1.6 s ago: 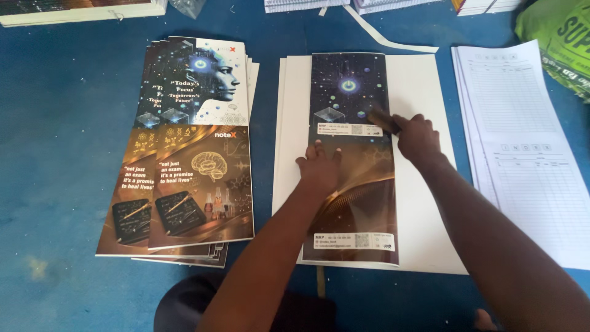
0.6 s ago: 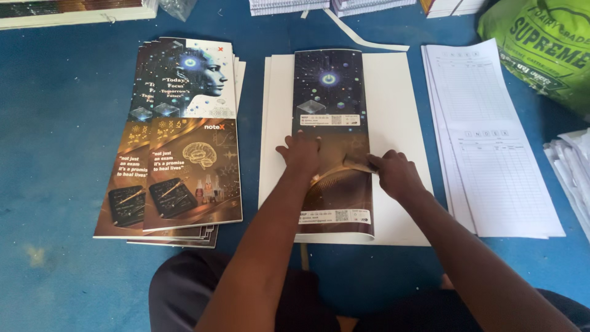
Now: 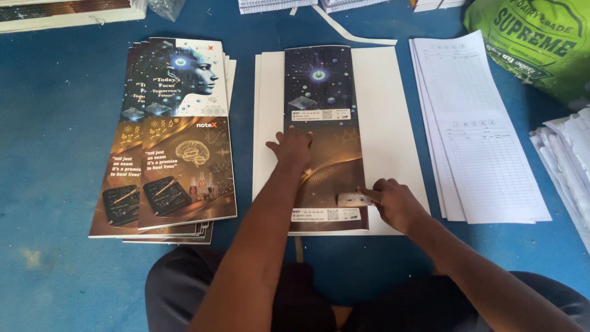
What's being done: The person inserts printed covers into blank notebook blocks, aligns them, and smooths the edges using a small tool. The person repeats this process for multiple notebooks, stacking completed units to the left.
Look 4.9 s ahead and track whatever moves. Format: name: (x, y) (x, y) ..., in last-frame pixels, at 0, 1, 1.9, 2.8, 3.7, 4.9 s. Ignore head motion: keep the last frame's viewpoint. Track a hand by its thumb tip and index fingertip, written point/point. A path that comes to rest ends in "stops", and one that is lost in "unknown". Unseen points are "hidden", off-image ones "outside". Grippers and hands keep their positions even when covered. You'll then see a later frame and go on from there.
small dark wooden smoothing block: (355, 199) (364, 216) (480, 165) (483, 173) stops
printed notebook cover sheet: (324, 136) (326, 138) (326, 136) (317, 136) (254, 121) (197, 134)
printed notebook cover sheet: (376, 138) (376, 138) (376, 138) (376, 138) (376, 138) (315, 153)
left hand: (306, 165)/(310, 135) (307, 172)/(311, 132) (353, 168)/(348, 149) (354, 164)/(348, 155) (238, 139)/(241, 111) (198, 161)/(177, 153)
right hand: (375, 201)/(359, 189) (379, 212)/(369, 208) (479, 172)/(488, 171) (403, 190)/(419, 178) (404, 191)/(425, 187) (403, 190)/(428, 183)

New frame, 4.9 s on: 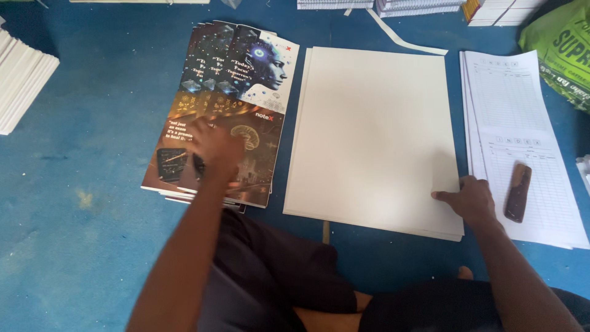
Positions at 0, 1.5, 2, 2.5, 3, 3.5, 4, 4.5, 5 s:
printed notebook cover sheet: (374, 138) (383, 134) (415, 129) (400, 131) (385, 127) (382, 121) (377, 123) stops
left hand: (238, 141)/(220, 131) (303, 155)/(299, 159) (325, 166)/(319, 145) (335, 173)/(330, 151) (329, 171)/(327, 152) (331, 173)/(330, 163) (341, 152)/(339, 158) (347, 155)/(338, 160) (346, 158)/(324, 140)
right hand: (432, 197)/(458, 194) (457, 172)/(467, 168) (491, 150)/(492, 138) (448, 150)/(447, 128) (384, 162)/(396, 130) (363, 166)/(383, 126) (356, 175)/(368, 136) (385, 136)/(410, 110) (381, 143)/(406, 115)

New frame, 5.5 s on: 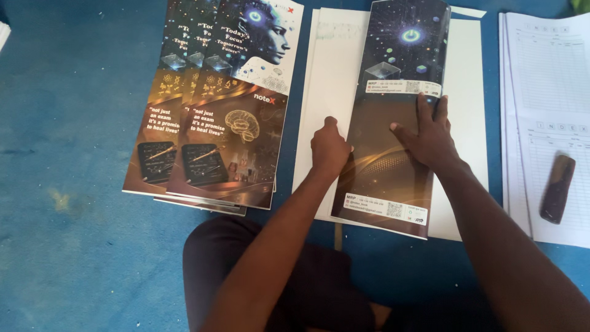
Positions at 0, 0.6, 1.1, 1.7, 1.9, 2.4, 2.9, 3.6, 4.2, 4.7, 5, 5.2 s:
small dark wooden smoothing block: (557, 188) (557, 188) (557, 188) (557, 188) (557, 188) (557, 188) (557, 188) (557, 188) (553, 187) (545, 174) (491, 138) (450, 137)
left hand: (350, 146)/(334, 124) (344, 144)/(335, 127) (347, 137)/(344, 125) (371, 160)/(364, 132) (369, 155)/(369, 130) (377, 135)/(374, 127) (381, 135)/(374, 125) (375, 125)/(367, 123) (373, 128)/(369, 123) (372, 126)/(368, 122) (372, 127)/(369, 121) (371, 131)/(371, 121)
right hand: (392, 128)/(423, 95) (390, 131)/(421, 96) (387, 133)/(419, 96) (384, 132)/(415, 98) (385, 133)/(413, 100) (383, 135)/(407, 105) (384, 137)/(407, 108) (500, 153)/(511, 136) (545, 166)/(564, 175) (533, 175)/(548, 174) (482, 150)/(480, 130) (445, 151)/(438, 129)

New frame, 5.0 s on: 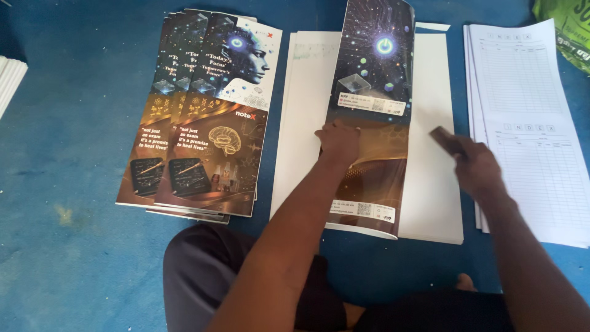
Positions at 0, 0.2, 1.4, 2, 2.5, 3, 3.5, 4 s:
small dark wooden smoothing block: (449, 143) (408, 144) (408, 115) (413, 83) (413, 56) (414, 36) (412, 29) (410, 43)
left hand: (354, 137)/(351, 131) (352, 140)/(353, 131) (354, 145)/(358, 130) (349, 156)/(358, 129) (353, 152)/(357, 127) (354, 158)/(357, 125) (351, 154)/(356, 125) (351, 153)/(357, 123)
right hand: (456, 155)/(453, 136) (420, 157)/(414, 136) (415, 133)/(418, 110) (418, 101)/(424, 85) (419, 79)/(425, 63) (422, 62)/(429, 44) (422, 51)/(430, 34) (418, 66)/(424, 48)

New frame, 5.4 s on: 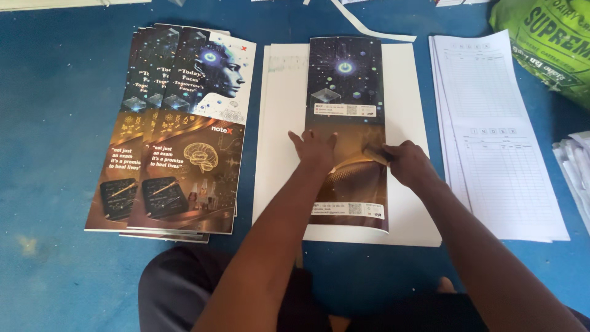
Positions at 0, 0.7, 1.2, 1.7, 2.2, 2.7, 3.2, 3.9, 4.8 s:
small dark wooden smoothing block: (378, 154) (382, 190) (378, 216) (381, 225) (405, 180) (467, 178) (470, 191) stops
printed notebook cover sheet: (346, 129) (345, 131) (345, 130) (345, 129) (342, 130) (342, 132) (343, 137) (335, 133) (287, 108)
left hand: (331, 164)/(333, 132) (332, 165)/(333, 134) (330, 169)/(333, 133) (330, 170)/(332, 134) (329, 168)/(331, 134) (327, 170)/(325, 137) (311, 169)/(307, 173) (374, 195)/(349, 158) (266, 148)/(253, 110)
right hand: (390, 160)/(382, 145) (395, 194)/(382, 181) (394, 217)/(379, 207) (394, 221)/(379, 216) (415, 190)/(409, 176) (472, 172)/(476, 168) (401, 172)/(399, 169) (394, 161)/(365, 170) (415, 162)/(387, 174)

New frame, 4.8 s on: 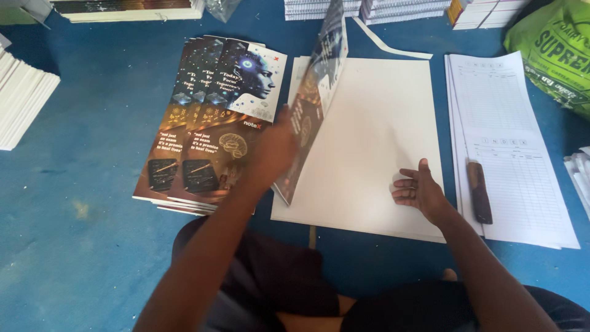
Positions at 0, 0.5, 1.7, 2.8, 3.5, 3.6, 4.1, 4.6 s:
printed notebook cover sheet: (312, 103) (254, 113) (241, 120) (237, 117) stops
printed notebook cover sheet: (361, 143) (361, 143) (359, 142) (368, 138) (373, 138) (373, 136) (379, 134) (391, 134)
left hand: (291, 136)/(283, 104) (225, 134)/(231, 122) (245, 148)/(241, 139) (294, 165)/(284, 151) (296, 165)/(292, 152) (296, 164)/(293, 150) (301, 164)/(296, 150) (316, 165)/(310, 144)
right hand: (425, 160)/(400, 173) (424, 161)/(401, 174) (428, 168)/(432, 178) (448, 174)/(462, 169) (448, 166)/(456, 158) (453, 165)/(461, 157) (462, 156)/(460, 148) (468, 135)/(464, 141)

